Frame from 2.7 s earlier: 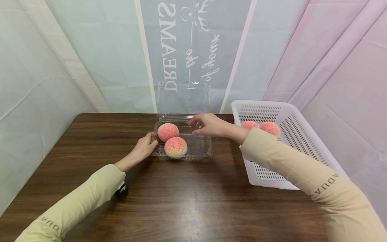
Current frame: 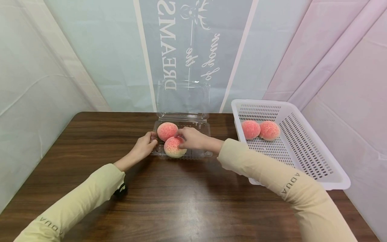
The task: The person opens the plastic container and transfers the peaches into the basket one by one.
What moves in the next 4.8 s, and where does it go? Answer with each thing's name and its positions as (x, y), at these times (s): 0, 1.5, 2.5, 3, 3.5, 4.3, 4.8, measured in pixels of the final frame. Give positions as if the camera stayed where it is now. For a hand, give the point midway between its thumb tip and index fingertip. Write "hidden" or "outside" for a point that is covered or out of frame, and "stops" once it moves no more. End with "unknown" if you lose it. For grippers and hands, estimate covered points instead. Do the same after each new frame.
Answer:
pink and yellow peach: (175, 147) (175, 147) (178, 143) (178, 140) (178, 138) (180, 134) (181, 133)
right hand: (179, 143) (168, 146) (172, 142) (172, 141) (173, 140) stops

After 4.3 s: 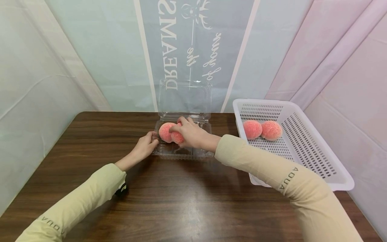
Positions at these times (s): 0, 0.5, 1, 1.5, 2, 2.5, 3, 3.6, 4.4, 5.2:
pink and yellow peach: (181, 134) (182, 133) (184, 132) (188, 130) (191, 129) (195, 127) (197, 127) (200, 125) (206, 126) (212, 125)
right hand: (175, 140) (177, 140) (179, 140) (184, 137) (188, 137) (192, 135) (194, 133) (197, 132) (203, 134) (210, 132)

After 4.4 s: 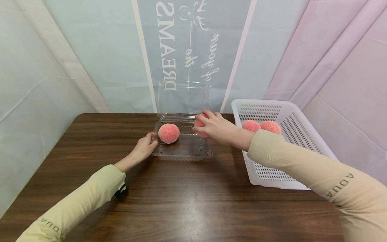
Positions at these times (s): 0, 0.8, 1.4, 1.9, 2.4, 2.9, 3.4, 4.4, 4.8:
pink and yellow peach: (205, 126) (211, 126) (216, 126) (221, 124) (224, 123) (229, 122) (233, 121) (245, 121) (251, 123)
right hand: (202, 134) (209, 132) (215, 133) (218, 132) (222, 131) (227, 130) (233, 129) (244, 129) (249, 129)

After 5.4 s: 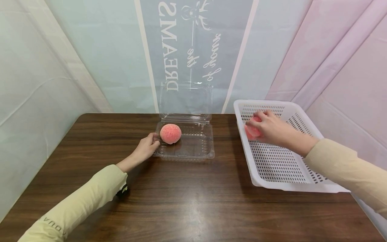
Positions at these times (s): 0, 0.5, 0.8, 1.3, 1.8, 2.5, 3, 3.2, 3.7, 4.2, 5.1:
pink and yellow peach: (258, 127) (258, 133) (258, 137) (260, 143) stops
right hand: (255, 132) (258, 137) (257, 140) (255, 147) (256, 149) (260, 145) (260, 141) (259, 141) (256, 138) (253, 135) (244, 131)

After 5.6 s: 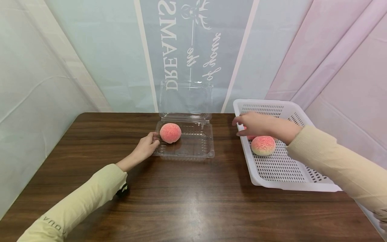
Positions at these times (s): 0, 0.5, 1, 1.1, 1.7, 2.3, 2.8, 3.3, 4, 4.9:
right hand: (240, 131) (236, 131) (231, 132) (230, 132) (223, 133) (217, 135) (213, 136) (209, 137) (201, 137) (191, 133)

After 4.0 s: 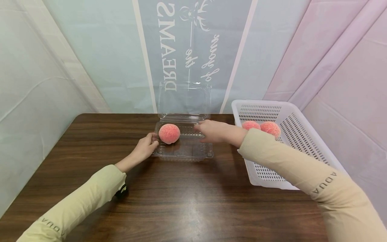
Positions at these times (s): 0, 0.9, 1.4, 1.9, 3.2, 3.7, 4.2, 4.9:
right hand: (199, 138) (190, 134) (186, 132) (182, 131) (173, 128) (170, 131) (169, 132) (165, 137)

